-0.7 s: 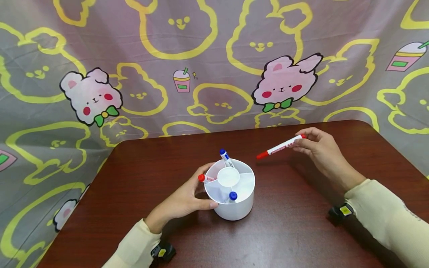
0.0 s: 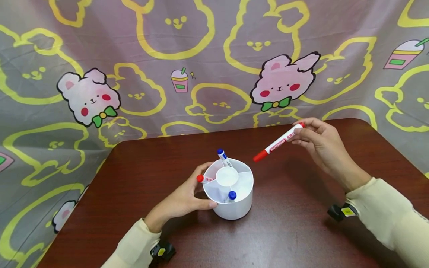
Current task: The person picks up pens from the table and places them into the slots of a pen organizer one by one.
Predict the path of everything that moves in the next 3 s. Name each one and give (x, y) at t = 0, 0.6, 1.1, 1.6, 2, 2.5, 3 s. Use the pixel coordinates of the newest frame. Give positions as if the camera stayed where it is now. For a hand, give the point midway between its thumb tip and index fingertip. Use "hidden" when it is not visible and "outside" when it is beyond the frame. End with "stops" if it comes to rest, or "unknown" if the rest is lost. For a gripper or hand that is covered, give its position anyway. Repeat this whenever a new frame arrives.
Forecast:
white marker with red cap: (279, 142) (273, 149) (265, 154) (256, 161) (250, 166) (246, 174) (245, 175)
right hand: (295, 127) (286, 130) (276, 135) (263, 140) (253, 145) (244, 159) (243, 162)

